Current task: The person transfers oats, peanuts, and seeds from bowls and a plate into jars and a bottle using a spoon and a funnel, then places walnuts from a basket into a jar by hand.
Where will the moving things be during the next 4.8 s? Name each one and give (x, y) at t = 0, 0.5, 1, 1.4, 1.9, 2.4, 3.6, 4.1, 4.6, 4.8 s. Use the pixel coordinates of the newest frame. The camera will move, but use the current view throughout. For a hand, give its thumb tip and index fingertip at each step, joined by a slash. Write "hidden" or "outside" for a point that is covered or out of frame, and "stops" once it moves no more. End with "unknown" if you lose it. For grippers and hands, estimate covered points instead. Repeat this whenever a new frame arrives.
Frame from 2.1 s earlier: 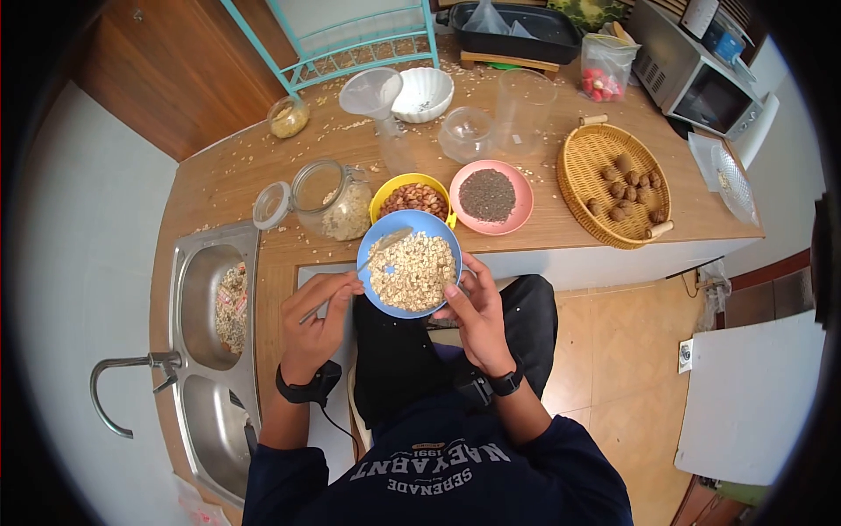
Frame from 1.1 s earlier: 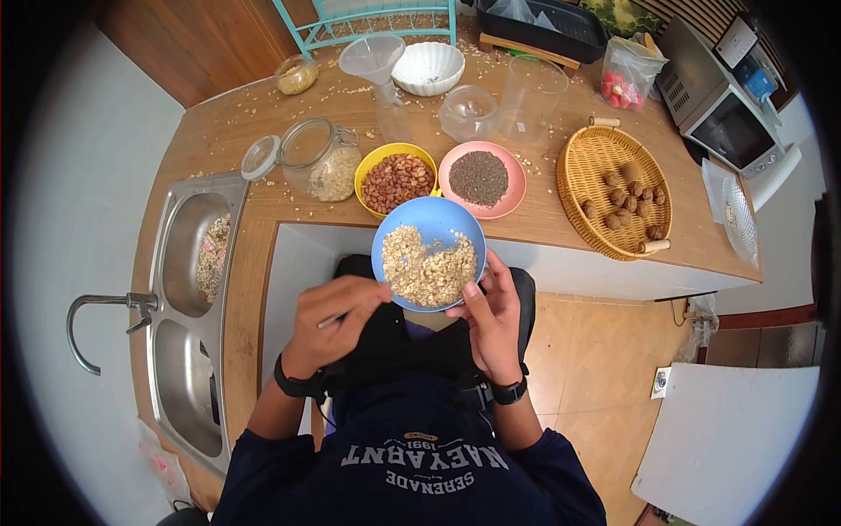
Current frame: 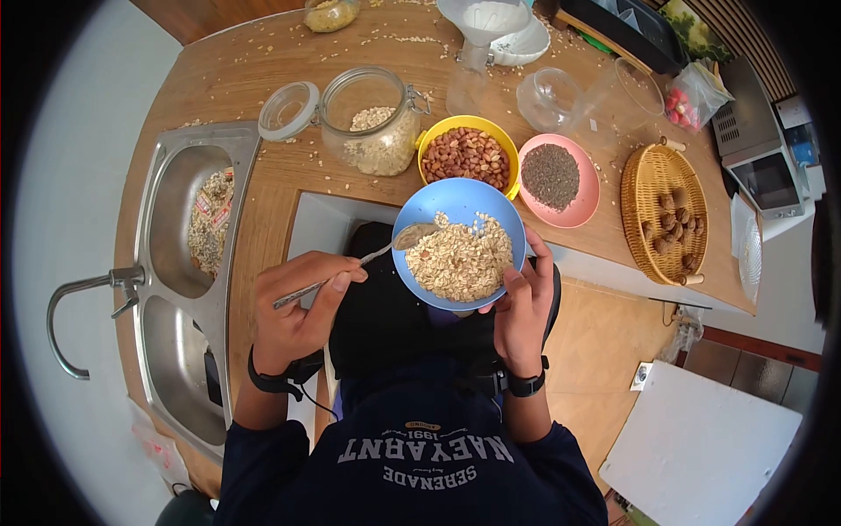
blue plastic bowl: (459, 245) (441, 231) (408, 210) (409, 204) (416, 196) (452, 209) (445, 258) (472, 244) stops
metal spoon: (364, 260) (345, 242) (336, 217) (325, 207) (287, 133) (263, 155) (376, 273) (373, 265) (413, 251) (390, 239)
left hand: (346, 273)/(355, 265) (312, 239)/(328, 237) (296, 214)/(318, 211) (278, 206)/(298, 201) (224, 139)/(246, 133) (250, 163)/(256, 137) (348, 291)/(359, 276) (339, 283)/(351, 268) (372, 243)/(388, 240) (341, 232)/(360, 229)
right hand: (507, 270)/(522, 230) (483, 267)/(512, 228) (448, 250)/(472, 216) (458, 242)/(472, 209) (467, 236)/(478, 200) (489, 256)/(508, 222) (489, 307)/(516, 254) (505, 294)/(530, 251) stops

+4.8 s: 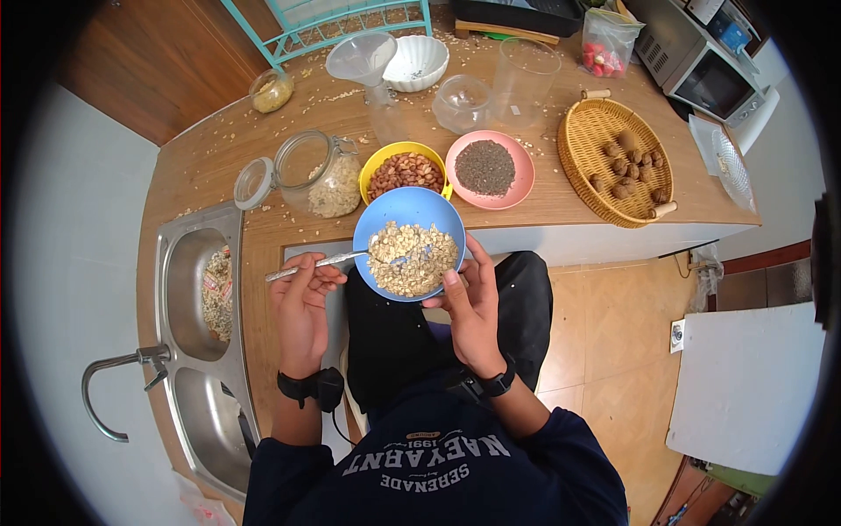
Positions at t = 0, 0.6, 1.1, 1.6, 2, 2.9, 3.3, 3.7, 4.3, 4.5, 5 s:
blue plastic bowl: (409, 243) (414, 244) (420, 236) (387, 238) (378, 251) (387, 250) (389, 252) (398, 244) (394, 233) (397, 228) (349, 159)
metal spoon: (343, 258) (299, 226) (255, 193) (333, 271) (339, 296) (310, 285) (341, 290) (339, 268) (270, 213) (244, 182) (211, 219)
left hand: (303, 260)/(318, 255) (254, 231)/(270, 227) (253, 198)/(253, 182) (321, 285)/(327, 270) (321, 311)/(330, 299) (296, 300)/(299, 290) (314, 291)/(328, 285) (308, 274)/(322, 265) (236, 223)/(249, 212) (219, 199)/(231, 190) (196, 245)/(198, 229)
right hand: (448, 272)/(462, 235) (459, 268)/(467, 241) (467, 261)/(476, 232) (428, 266)/(449, 227) (423, 278)/(438, 235) (423, 279)/(443, 243) (425, 278)/(441, 244) (436, 268)/(449, 239) (438, 254)/(445, 236) (437, 255)/(449, 232) (388, 199)/(421, 157)

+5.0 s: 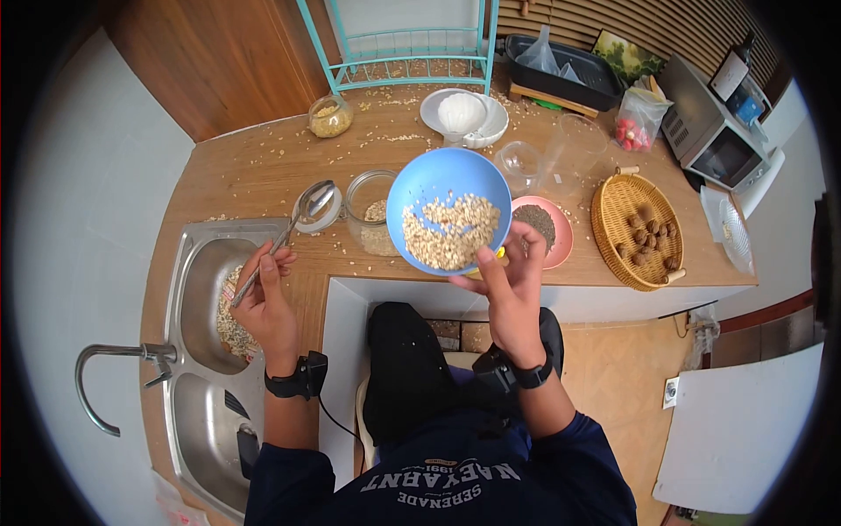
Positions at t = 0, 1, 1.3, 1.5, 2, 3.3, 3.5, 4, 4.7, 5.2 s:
blue plastic bowl: (448, 210) (374, 158) (367, 168) (356, 179) (383, 164) (541, 349) (545, 350) (535, 364) (491, 347) (502, 344)
metal spoon: (285, 235) (235, 248) (235, 250) (234, 251) (238, 258) (536, 379) (541, 377) (523, 387) (492, 381) (470, 360)
glass jar with hinged lid: (377, 213) (377, 213) (377, 213) (377, 213) (377, 213) (377, 213) (377, 213) (378, 197) (370, 161) (370, 161)
left hand: (266, 258)/(267, 242) (217, 269)/(222, 252) unknown
right hand: (482, 252)/(509, 220) (381, 202)/(406, 163) (375, 220)/(385, 175) (377, 229)/(373, 188) (391, 223)/(416, 174) (580, 358)/(573, 331) (579, 359)/(573, 333) (572, 375)/(566, 349) (524, 367)/(527, 334) (533, 368)/(536, 342)

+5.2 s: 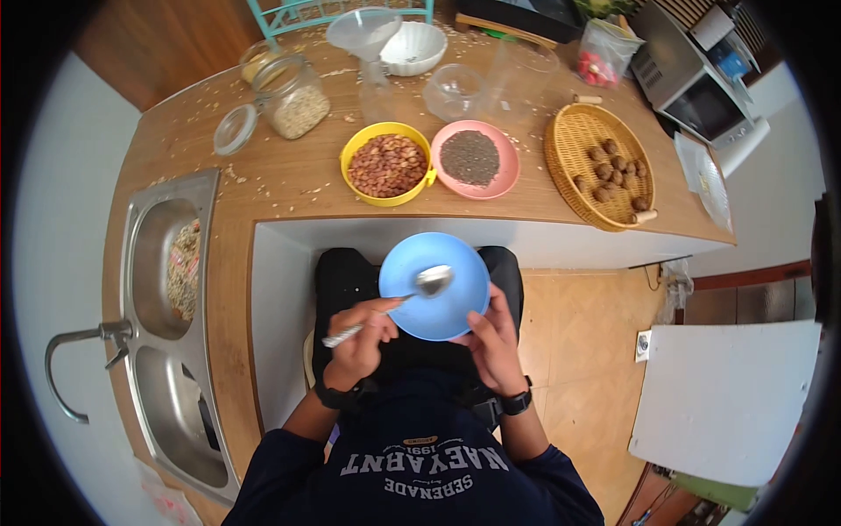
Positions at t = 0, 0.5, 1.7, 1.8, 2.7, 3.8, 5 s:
blue plastic bowl: (434, 285) (305, 253) (298, 179) stops
metal spoon: (390, 304) (218, 323) (264, 320) (269, 322) (268, 335) (288, 322) (420, 147)
pink plate of seeds: (474, 159) (474, 159) (477, 156) (481, 154) (516, 159) stops
round clear jar: (455, 92) (455, 92) (455, 92) (455, 92) (451, 97) (438, 119) (423, 148)
yellow bowl of peanuts: (386, 164) (386, 164) (386, 164) (386, 164) (386, 164) (390, 183) (491, 272)
left hand: (375, 319)/(394, 305) (184, 350)/(206, 331) (230, 326)/(257, 316) (237, 328)/(263, 318) (244, 341)/(266, 330) (250, 322)/(283, 320) (428, 151)/(407, 164)
right hand: (469, 313)/(475, 283) (341, 260)/(345, 240) (463, 193)/(475, 193) (468, 190)/(480, 194) (447, 107)/(448, 98) (409, 209)/(435, 172) (509, 306)/(531, 259)

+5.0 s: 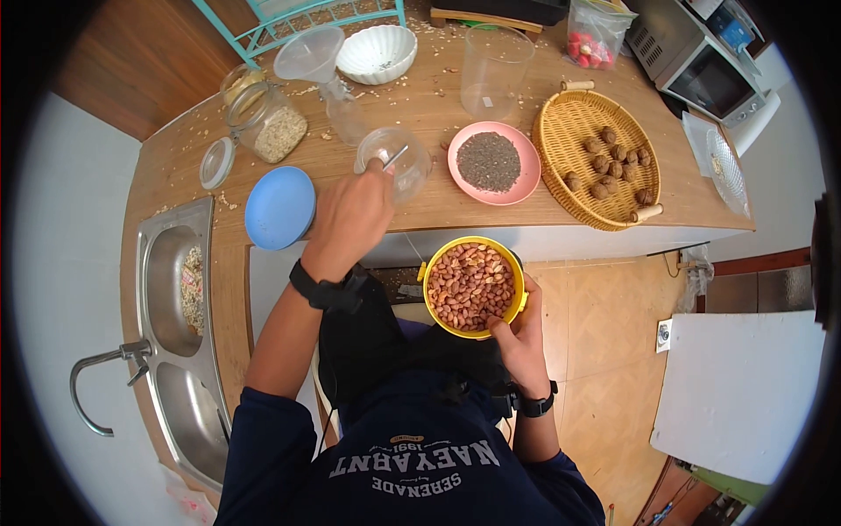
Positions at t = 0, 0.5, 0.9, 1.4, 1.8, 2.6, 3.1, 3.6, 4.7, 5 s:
metal spoon: (384, 166) (365, 208) (343, 264) (356, 256) (344, 242) (345, 246) (363, 270) (354, 266) (311, 199) (370, 277)
yellow bowl of peanuts: (473, 287) (449, 281) (423, 265) (427, 243) (428, 240) (436, 249) (427, 257) (426, 256) (442, 251) (428, 260)
left hand: (390, 170)/(374, 183) (298, 192)/(308, 190) (339, 259)/(357, 254) (327, 248)/(358, 248) (310, 231)/(340, 233) (316, 247)/(336, 229) (335, 261)/(362, 265) (320, 258)/(349, 260) (284, 213)/(302, 195) (359, 282)/(376, 273)
right hand: (491, 323)/(515, 271) (465, 318)/(493, 267) (440, 305)/(465, 250) (440, 283)/(475, 234) (438, 275)/(478, 232) (447, 285)/(484, 242) (439, 294)/(477, 246) (438, 288)/(475, 244) (453, 284)/(491, 243) (441, 293)/(478, 249)

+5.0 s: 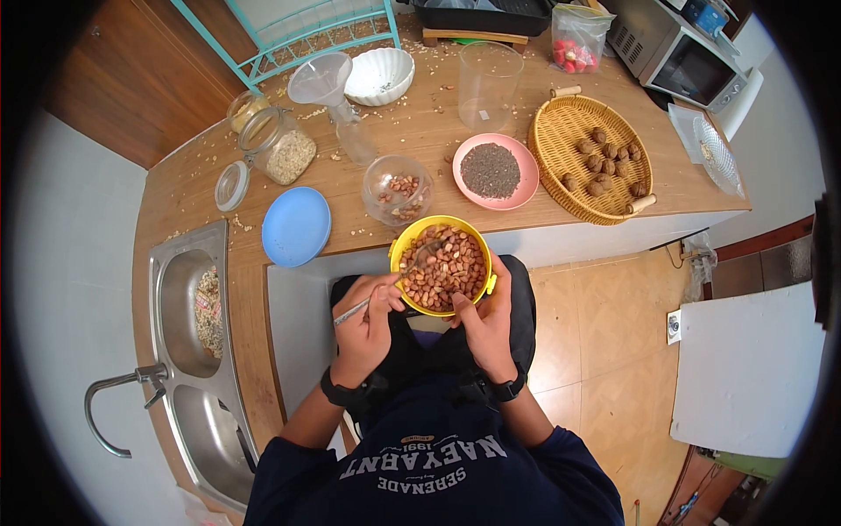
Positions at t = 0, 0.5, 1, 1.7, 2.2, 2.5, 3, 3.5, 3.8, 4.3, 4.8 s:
metal spoon: (392, 281) (372, 265) (330, 195) (380, 276) (373, 265) (360, 246) (335, 198) (379, 271) (368, 272) (380, 267) (336, 212)
yellow bowl of peanuts: (442, 266) (437, 262) (443, 258) (439, 264) (434, 252) (434, 250) (455, 247) (441, 259) (439, 255) (438, 261) (448, 260)
left hand: (382, 287)/(396, 278) (346, 257)/(369, 258) (310, 196)/(330, 192) (373, 273)/(389, 269) (345, 259)/(372, 259) (326, 240)/(352, 239) (328, 209)/(338, 196) (363, 266)/(379, 264) (350, 269)/(370, 265) (349, 258)/(375, 262) (294, 214)/(323, 210)
right hand: (456, 294)/(488, 251) (450, 292)/(484, 247) (456, 288)/(485, 248) (454, 293)/(486, 249) (447, 282)/(481, 242) (447, 279)/(480, 240) (467, 278)/(498, 239) (456, 290)/(487, 247) (455, 284)/(490, 240) (453, 291)/(486, 245) (461, 290)/(492, 248)

